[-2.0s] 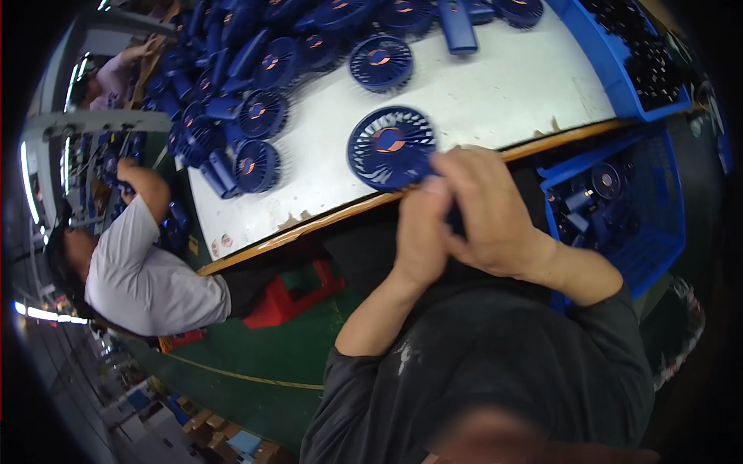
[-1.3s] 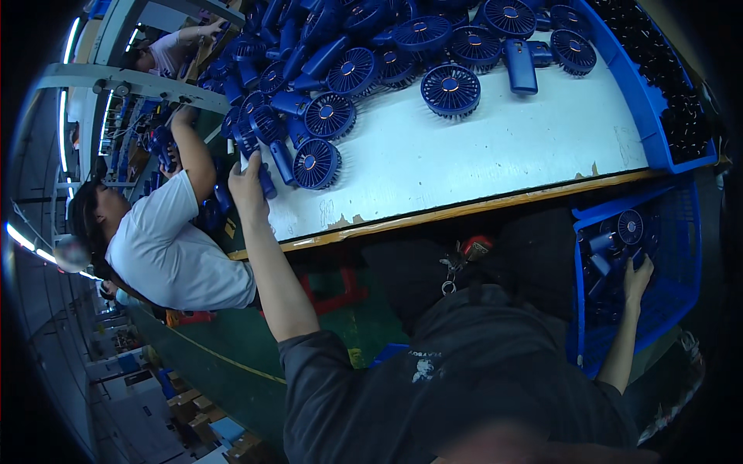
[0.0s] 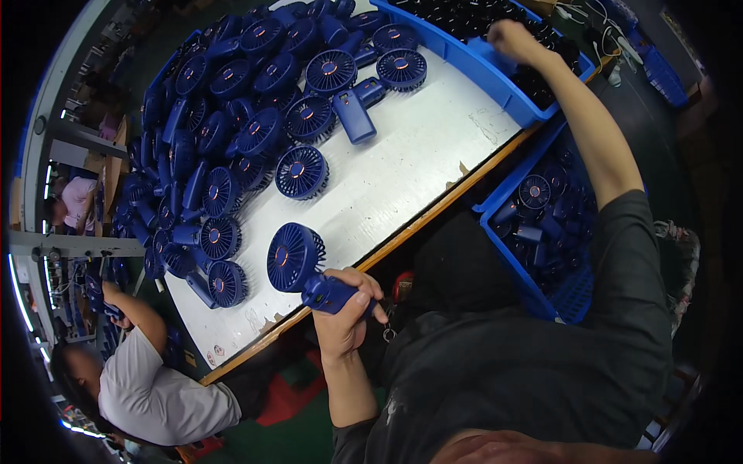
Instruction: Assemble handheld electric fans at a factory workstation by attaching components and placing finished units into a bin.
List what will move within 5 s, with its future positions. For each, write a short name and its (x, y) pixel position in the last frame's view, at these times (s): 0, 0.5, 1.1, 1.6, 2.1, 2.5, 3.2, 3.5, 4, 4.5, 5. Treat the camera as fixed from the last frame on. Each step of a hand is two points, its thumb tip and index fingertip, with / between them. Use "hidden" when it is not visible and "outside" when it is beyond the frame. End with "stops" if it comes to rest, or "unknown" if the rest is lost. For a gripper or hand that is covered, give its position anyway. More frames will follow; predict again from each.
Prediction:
navy handheld fan: (311, 274) (319, 273) (339, 265) (407, 254) (571, 203) hidden hidden hidden hidden hidden hidden
navy handheld fan: (186, 268) (186, 268) (186, 268) (186, 268) (185, 271) (208, 279) (360, 249) (338, 268) (325, 251) (342, 262) (337, 254)
small black plastic cover: hidden hidden hidden hidden hidden hidden hidden hidden (398, 203) (347, 271) hidden
left hand: (366, 295)/(357, 277) (363, 281)/(346, 258) (320, 279)/(367, 245) (477, 279)/(446, 265) (184, 275)/(169, 287) (231, 279)/(218, 276) (378, 285)/(409, 237) (395, 310)/(388, 284) (383, 262)/(369, 231) (382, 289)/(385, 263) (380, 272)/(369, 234)
right hand: (495, 44)/(489, 39) (391, 294)/(379, 275) (371, 291)/(345, 267) (434, 266)/(430, 219) (571, 212)/(583, 201) (531, 212)/(529, 199) (426, 246)/(421, 222) (514, 47)/(508, 41) (427, 185)/(414, 181) (375, 272)/(349, 257) (378, 296)/(354, 254)

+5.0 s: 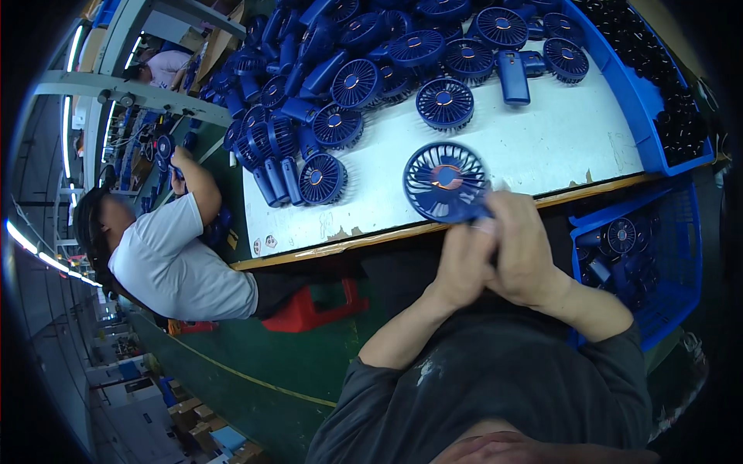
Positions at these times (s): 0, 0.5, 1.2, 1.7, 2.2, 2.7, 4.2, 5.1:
navy handheld fan: (455, 193) (636, 251) hidden hidden hidden hidden hidden hidden
navy handheld fan: (252, 162) (252, 161) (455, 220) (502, 179) (431, 190) (428, 188) hidden hidden
navy handheld fan: hidden hidden hidden hidden hidden hidden (356, 200) (439, 193)
left hand: (496, 228)/(495, 188) (257, 165)/(240, 175) (414, 213)/(426, 183) (491, 252)/(502, 212) (498, 226)/(493, 203) (495, 221)/(485, 204) (351, 206)/(351, 179) (487, 239)/(489, 216)
right hand: (476, 251)/(480, 199) (631, 262)/(645, 260) (457, 270)/(462, 234) (625, 65)/(626, 60) (632, 81)/(626, 70) (500, 218)/(501, 201) (544, 251)/(549, 217) (652, 79)/(648, 67)

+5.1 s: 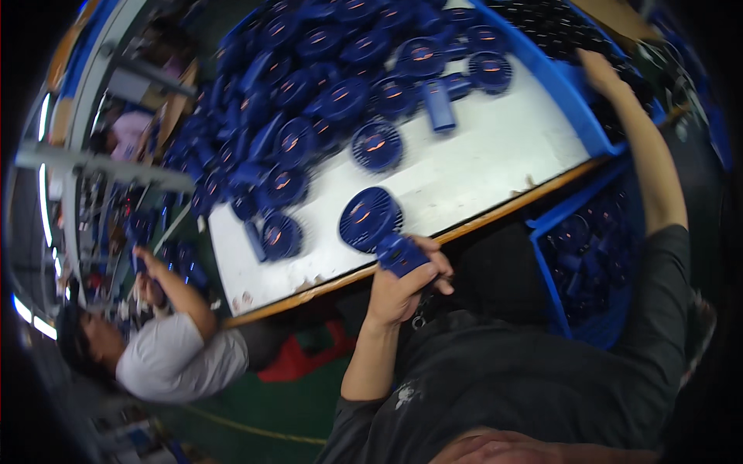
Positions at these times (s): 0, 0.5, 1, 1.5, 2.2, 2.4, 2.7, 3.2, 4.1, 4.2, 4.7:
navy handheld fan: (383, 234) (371, 237) (382, 228) (400, 238) (400, 248) (400, 242) (488, 236) (617, 225) hidden hidden hidden
navy handheld fan: hidden hidden hidden (212, 230) (212, 230) (212, 230) (212, 230) (208, 227) (406, 240) (436, 224) (384, 220)
small black plastic cover: hidden hidden (446, 234) (405, 237) (401, 256) hidden hidden hidden hidden hidden hidden
left hand: (435, 267)/(435, 245) (425, 262)/(423, 242) (449, 246)/(437, 223) (450, 276)/(451, 266) (407, 270)/(446, 257) (383, 246)/(428, 227) (484, 274)/(449, 216) (207, 232)/(212, 237) (400, 226)/(444, 211) (461, 276)/(473, 225) (448, 251)/(442, 234)
right hand: (590, 61)/(584, 51) (588, 53)/(591, 48) (467, 247)/(458, 234) (425, 240)/(417, 228) (430, 261)/(409, 239) (431, 280)/(407, 246) (455, 281)/(453, 241) (615, 236)/(628, 225) (416, 297)/(423, 258) (485, 235)/(488, 216) (570, 76)/(563, 70)

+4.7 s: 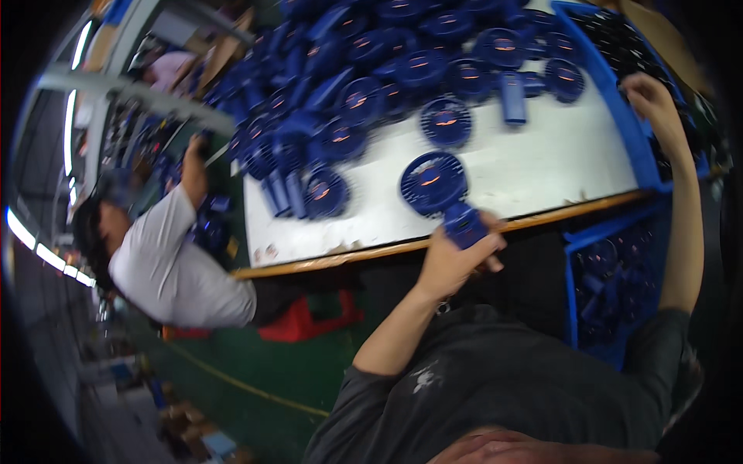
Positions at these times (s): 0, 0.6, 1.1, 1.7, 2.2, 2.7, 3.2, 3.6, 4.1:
navy handheld fan: (445, 197) (445, 218) (523, 212) (636, 267) hidden hidden hidden hidden hidden
navy handheld fan: (261, 172) (261, 172) (261, 172) (260, 174) (464, 208) (484, 205) (447, 197) stops
small black plastic cover: hidden hidden hidden hidden hidden hidden hidden (507, 201) (503, 244)
left hand: (500, 243)/(496, 225) (479, 254)/(493, 243) (513, 239)/(487, 186) (266, 172)/(259, 176) (419, 224)/(407, 190) (511, 264)/(524, 225) (495, 244)/(491, 225) (502, 219)/(497, 199) (493, 250)/(490, 223)
right hand: (637, 105)/(631, 97) (479, 235)/(466, 212) (495, 254)/(500, 215) (628, 276)/(639, 269) (449, 276)/(453, 232) (605, 124)/(602, 122) (651, 86)/(648, 76) (513, 232)/(502, 210) (514, 251)/(497, 233)

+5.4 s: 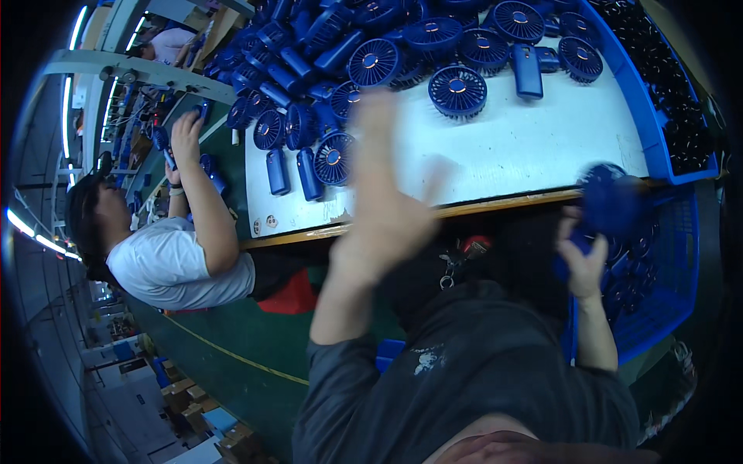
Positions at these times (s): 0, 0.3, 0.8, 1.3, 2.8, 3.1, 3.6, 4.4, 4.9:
navy handheld fan: (601, 213) (638, 242) hidden hidden hidden hidden hidden hidden hidden
navy handheld fan: (272, 144) (269, 145) (416, 203) (507, 189) (449, 188) (522, 188) (639, 245) hidden hidden
navy handheld fan: (302, 142) (302, 142) (302, 142) (302, 142) (302, 142) (302, 142) (299, 144) (483, 192) (440, 180)
left hand: (439, 180)/(388, 109) (275, 150)/(244, 150) (393, 193)/(384, 164) (516, 245)/(524, 209) (431, 197)/(475, 187) (517, 227)/(481, 158) (303, 148)/(270, 148) (475, 224)/(512, 189) (489, 230)/(487, 203)
right hand: (564, 243)/(571, 213) (633, 256)/(645, 252) (502, 260)/(506, 219) (616, 124)/(611, 117) (470, 228)/(453, 188) (489, 238)/(497, 199) (631, 258)/(645, 255) (510, 242)/(525, 218) (651, 84)/(646, 71)

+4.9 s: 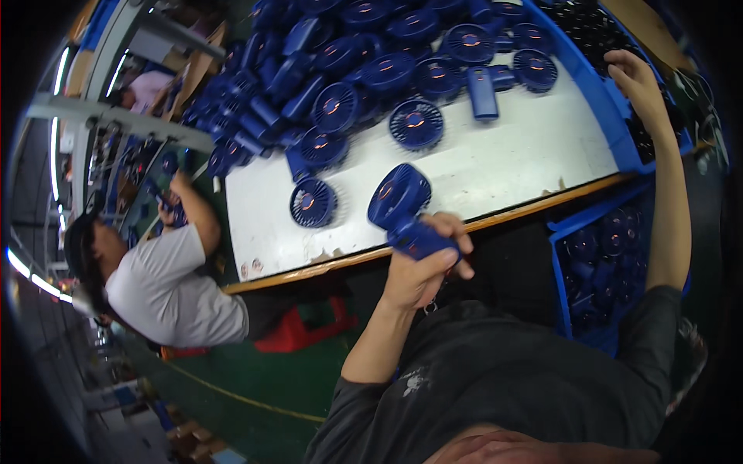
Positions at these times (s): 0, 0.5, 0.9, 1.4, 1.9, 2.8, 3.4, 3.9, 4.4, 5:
navy handheld fan: (406, 213) (398, 216) (412, 221) (588, 216) (622, 238) hidden hidden hidden hidden hidden
navy handheld fan: (311, 200) (311, 200) (311, 200) (311, 200) (287, 241) (418, 212) (411, 197) (398, 211) (412, 209) (541, 202)
left hand: (456, 255)/(452, 230) (450, 242)/(446, 222) (401, 229)/(446, 214) (372, 202)/(308, 173) (294, 246)/(251, 242) (457, 272)/(463, 234) (483, 222)/(472, 196) (458, 235)/(455, 224) (409, 215)/(441, 198) (493, 261)/(486, 225)
right hand: (612, 79)/(606, 66) (462, 239)/(455, 221) (436, 249)/(415, 219) (553, 255)/(559, 225) (614, 253)/(626, 242) (601, 79)/(598, 72) (516, 173)/(507, 160) (458, 225)/(460, 206) (438, 256)/(424, 209) (533, 238)/(506, 210)

